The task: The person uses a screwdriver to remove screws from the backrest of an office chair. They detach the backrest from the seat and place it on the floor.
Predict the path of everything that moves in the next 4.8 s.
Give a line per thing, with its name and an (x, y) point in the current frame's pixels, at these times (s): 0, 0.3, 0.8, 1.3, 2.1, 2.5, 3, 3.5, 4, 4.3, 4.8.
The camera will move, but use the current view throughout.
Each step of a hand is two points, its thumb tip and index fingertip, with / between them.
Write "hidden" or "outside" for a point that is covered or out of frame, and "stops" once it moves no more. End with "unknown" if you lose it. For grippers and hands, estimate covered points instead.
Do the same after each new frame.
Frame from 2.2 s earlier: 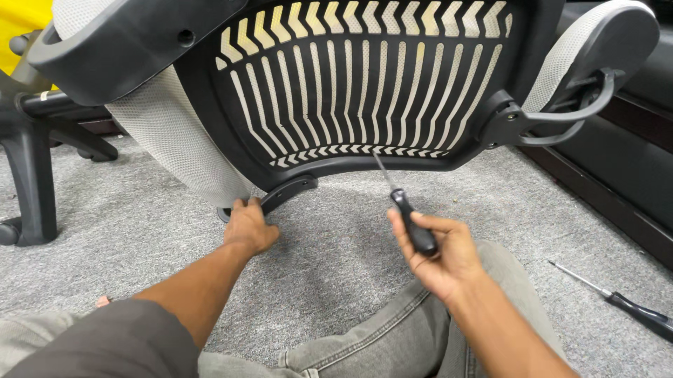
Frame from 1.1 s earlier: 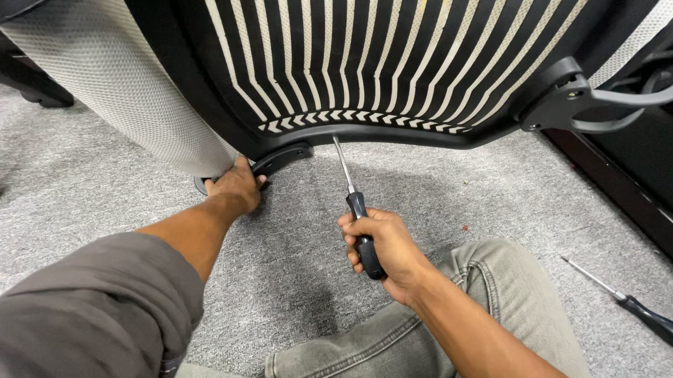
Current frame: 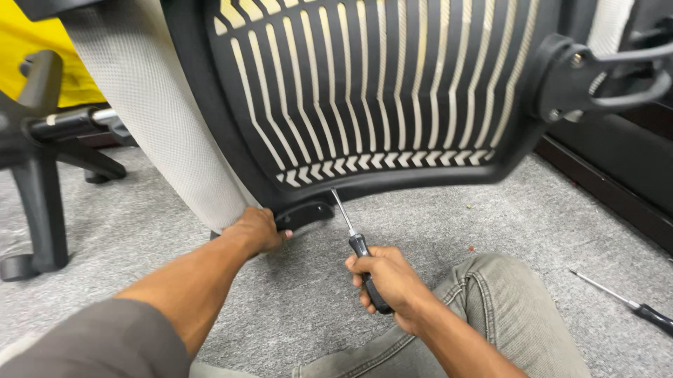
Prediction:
black and gray mesh office chair: (268, 97) (282, 95) (301, 19) (302, 18) (297, 17) (297, 14) (295, 12) (295, 12) (295, 13) (296, 11) (297, 17)
black-handled screwdriver: (362, 251) (360, 250) (371, 249) (371, 223) (380, 151) (382, 124) (369, 109) (362, 99) (351, 92) (348, 89) (344, 82)
left hand: (296, 238)/(266, 228) (301, 250)/(273, 232) (292, 178)/(283, 155) (301, 165)/(287, 136) (325, 140)/(294, 117) (330, 137)/(292, 115) (333, 135)/(293, 112) unknown
right hand: (351, 262)/(351, 271) (350, 263)/(350, 272) (362, 261)/(364, 275) (371, 240)/(361, 242) (395, 162)/(402, 149) (392, 130)/(404, 117) (371, 112)/(389, 96) (363, 99)/(378, 85) (354, 93)/(371, 79) (348, 90)/(365, 66) (340, 92)/(351, 63)

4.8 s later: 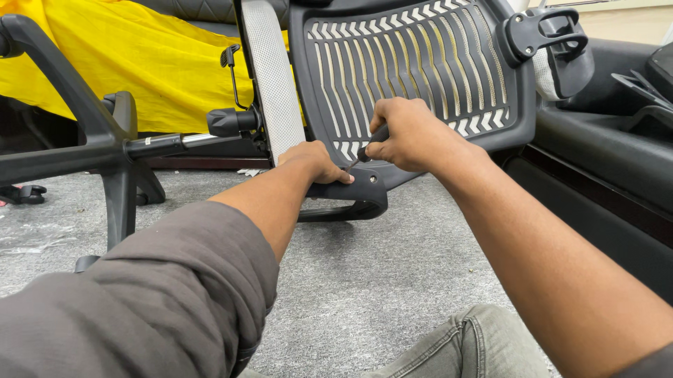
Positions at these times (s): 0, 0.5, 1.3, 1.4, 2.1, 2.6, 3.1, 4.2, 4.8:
black-handled screwdriver: (371, 146) (368, 147) (355, 141) (352, 141) (364, 140) (379, 149) (374, 146) (365, 148) (372, 151)
right hand: (368, 153)/(377, 132) (377, 159)/(374, 146) (338, 148)/(353, 121) (334, 150)/(355, 125) (352, 135)/(382, 98) (390, 134)/(403, 92) (370, 140)/(390, 97) (366, 141)/(372, 106) (386, 140)/(387, 106)

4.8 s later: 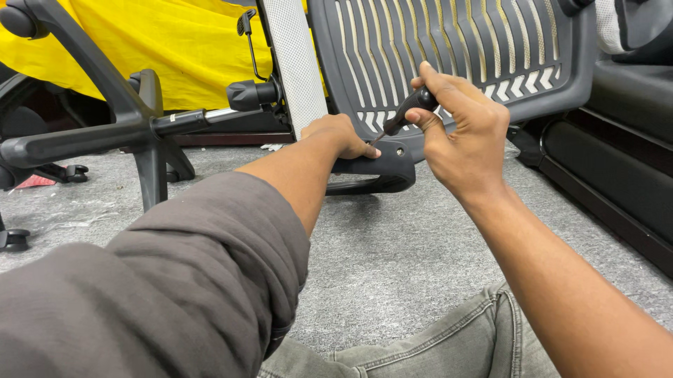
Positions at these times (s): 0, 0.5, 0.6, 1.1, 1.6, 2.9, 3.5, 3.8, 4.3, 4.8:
right hand: (416, 106)/(418, 65) (387, 111)/(407, 75) (388, 118)/(407, 78) (390, 127)/(404, 87) (397, 121)/(393, 79) (430, 121)/(418, 89) (414, 113)/(413, 69) (392, 119)/(406, 71) (379, 127)/(388, 91) (398, 108)/(408, 77)

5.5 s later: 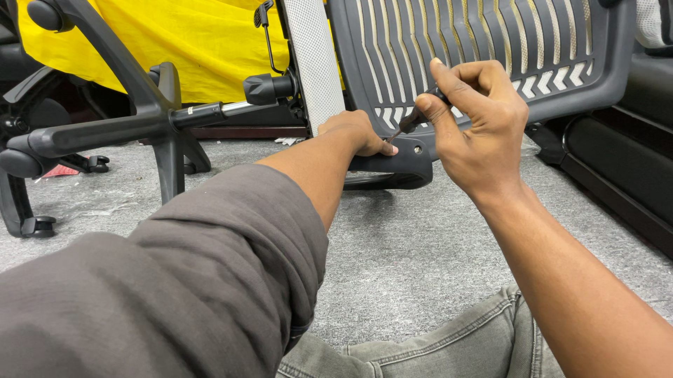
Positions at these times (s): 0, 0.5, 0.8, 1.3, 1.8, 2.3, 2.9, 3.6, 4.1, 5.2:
right hand: (420, 96)/(432, 70) (417, 104)/(431, 60) (417, 108)/(431, 70) (421, 110)/(433, 69) (417, 113)/(422, 72) (434, 102)/(431, 64) (413, 111)/(422, 70) (405, 121)/(418, 81) (438, 96)/(448, 58) (418, 104)/(421, 64)

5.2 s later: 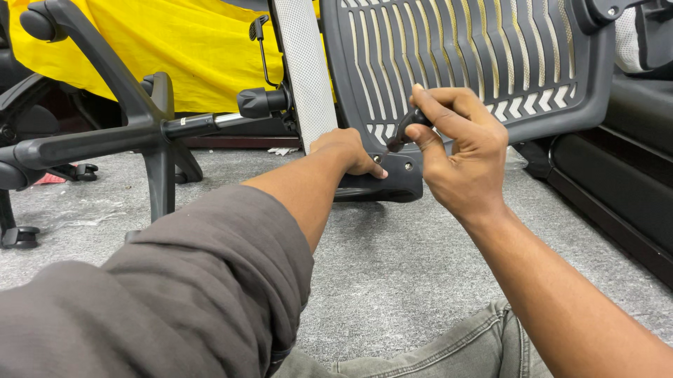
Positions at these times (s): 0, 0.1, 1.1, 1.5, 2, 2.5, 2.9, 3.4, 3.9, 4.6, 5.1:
right hand: (407, 124)/(409, 88) (416, 124)/(417, 94) (410, 116)/(412, 75) (415, 132)/(420, 87) (404, 133)/(425, 94) (420, 128)/(427, 83) (430, 119)/(431, 73) (404, 127)/(411, 88) (428, 128)/(428, 84) (415, 132)/(419, 83) (417, 122)/(423, 85)

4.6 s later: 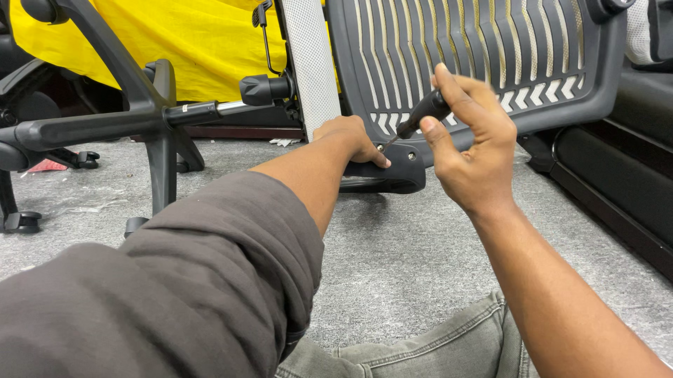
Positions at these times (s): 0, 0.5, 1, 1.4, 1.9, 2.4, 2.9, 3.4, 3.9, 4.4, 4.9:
right hand: (425, 118)/(431, 66) (427, 108)/(435, 68) (430, 108)/(454, 64) (425, 117)/(444, 78) (435, 118)/(453, 69) (417, 119)/(439, 74) (433, 118)/(436, 70) (414, 114)/(431, 75) (432, 109)/(436, 72) (435, 116)/(444, 78) (432, 113)/(453, 67)

